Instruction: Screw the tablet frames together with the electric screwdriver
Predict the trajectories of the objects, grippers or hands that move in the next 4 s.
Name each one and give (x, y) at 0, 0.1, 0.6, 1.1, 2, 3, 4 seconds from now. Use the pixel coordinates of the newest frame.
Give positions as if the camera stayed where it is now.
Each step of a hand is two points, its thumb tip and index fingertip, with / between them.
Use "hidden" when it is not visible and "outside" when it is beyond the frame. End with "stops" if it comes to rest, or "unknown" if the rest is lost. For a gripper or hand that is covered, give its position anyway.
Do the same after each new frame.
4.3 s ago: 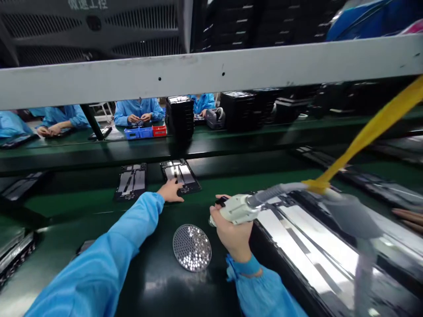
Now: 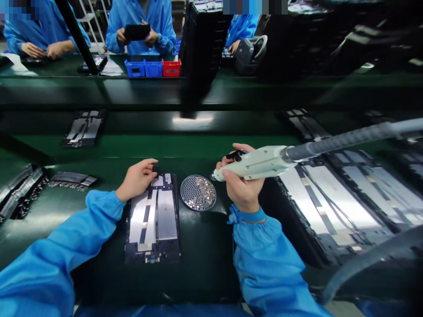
white electric screwdriver: (254, 164) (255, 165) (258, 165) (236, 189) (214, 189) (188, 185) (225, 193)
small flat black part: (156, 168) (164, 170) (170, 179) (175, 201) (181, 205) stops
left hand: (157, 172)/(157, 163) (165, 173)/(168, 167) (173, 185)/(176, 184) (172, 217)/(175, 202) (178, 220)/(181, 203) stops
right hand: (218, 167)/(233, 146) (222, 168)/(238, 145) (223, 167)/(232, 152) (206, 190)/(210, 177) (199, 189)/(201, 176) (177, 188)/(176, 181) (201, 192)/(203, 183)

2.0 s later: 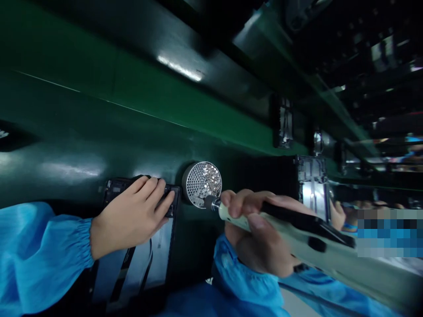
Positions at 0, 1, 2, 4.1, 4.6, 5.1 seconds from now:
white electric screwdriver: (317, 249) (260, 226) (301, 239) (375, 228) (325, 174) (325, 170)
black tablet frame with silver panels: (135, 247) (135, 247) (135, 247) (135, 208) (124, 10) (93, 2)
black tablet frame with silver panels: (285, 122) (285, 122) (285, 122) (285, 122) (285, 122) (224, 77)
left hand: (168, 217)/(173, 193) (170, 216)/(175, 194) (167, 215)/(172, 192) (137, 262)/(143, 237) (159, 66)/(157, 45) (242, 107)/(244, 93)
right hand: (241, 210)/(268, 199) (200, 196)/(211, 192) (226, 201)/(242, 195) (305, 192)/(325, 185) (303, 160)/(310, 152) (309, 159)/(306, 169)

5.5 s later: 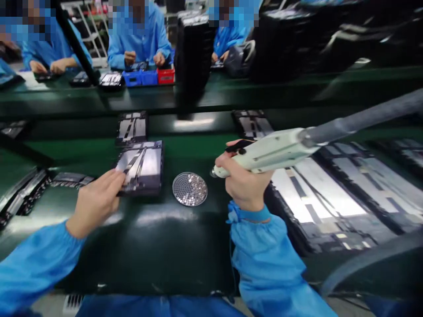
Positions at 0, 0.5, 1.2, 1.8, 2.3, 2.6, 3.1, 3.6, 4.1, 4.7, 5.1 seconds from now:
white electric screwdriver: (266, 154) (237, 165) (207, 177) (205, 176) (205, 177) (214, 176) (223, 173) (217, 171) (206, 165) (170, 171) (168, 173)
black tablet frame with silver panels: (140, 167) (135, 220) stops
small flat black part: hidden hidden (93, 183) (127, 190) (132, 191) (139, 190) (155, 184) (154, 184) (153, 185) (163, 196) (164, 195)
left hand: (112, 189)/(127, 175) (105, 190)/(98, 184) (98, 185)/(97, 181) (131, 190)/(134, 187) (136, 190)/(140, 191) (141, 191)/(145, 192) (157, 183)/(160, 185) (153, 195)/(160, 191) (152, 197)/(159, 187) (162, 210)/(164, 208) (162, 211)/(165, 208)

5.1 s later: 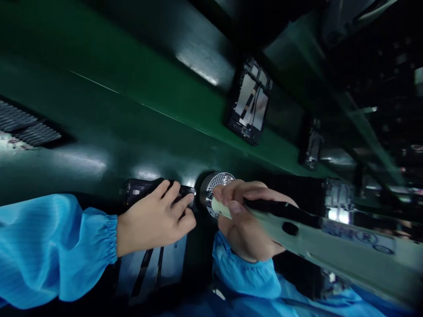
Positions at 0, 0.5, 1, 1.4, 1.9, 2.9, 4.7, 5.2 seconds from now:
white electric screwdriver: (317, 240) (363, 268) (342, 261) (361, 278) (320, 280) (276, 233) (337, 162) (371, 190)
left hand: (182, 215)/(185, 210) (177, 212)/(183, 211) (175, 213)/(179, 210) (173, 212)/(178, 211) (181, 217)/(179, 212) (179, 210)/(172, 201) unknown
right hand: (227, 201)/(251, 198) (259, 216)/(297, 210) (246, 214)/(274, 212) (256, 222)/(295, 218) (220, 221)/(247, 217) (205, 205)/(216, 201) (316, 159)/(325, 153) (362, 181)/(358, 155)

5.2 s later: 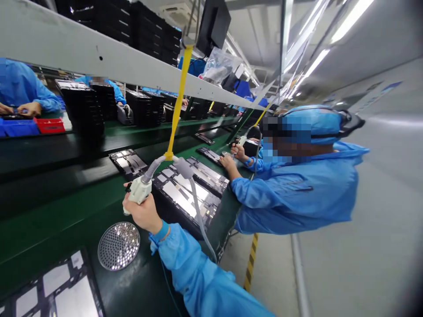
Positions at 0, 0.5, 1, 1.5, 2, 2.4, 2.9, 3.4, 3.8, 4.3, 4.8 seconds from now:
white electric screwdriver: (139, 191) (150, 213) (142, 228) (139, 232) (139, 234) (142, 231) (147, 225) (147, 225) (144, 225) (90, 250) (85, 258)
small flat black part: hidden hidden outside outside outside (51, 303) (87, 260) (83, 259) (87, 273) (99, 279) (101, 277)
right hand: (119, 201)/(123, 187) (124, 226)/(128, 211) (121, 245)/(120, 236) (121, 249)/(119, 241) (120, 251)/(118, 242) (124, 246)/(119, 233) (126, 241)/(123, 230) (125, 241)/(124, 228) (125, 238)/(122, 227) (86, 261)/(73, 255) (84, 266)/(73, 259)

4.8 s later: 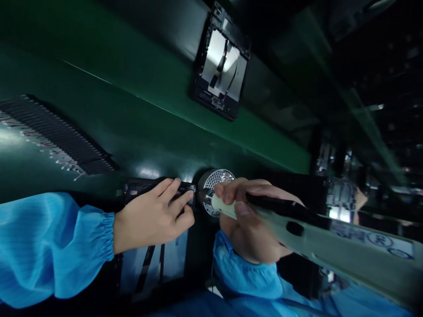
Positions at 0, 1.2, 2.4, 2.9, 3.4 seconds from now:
white electric screwdriver: (317, 242) (341, 258) (329, 281) (306, 278) hidden
black tablet frame with silver panels: (154, 242) (154, 242) (154, 242) (154, 242) (157, 254)
left hand: (180, 214)/(185, 209) (179, 208)/(184, 193) (186, 212)/(184, 192) (186, 212)/(184, 192) (172, 266)/(173, 241)
right hand: (233, 201)/(253, 193) (256, 214)/(280, 208) (228, 220)/(253, 213) (216, 217)/(234, 218) unknown

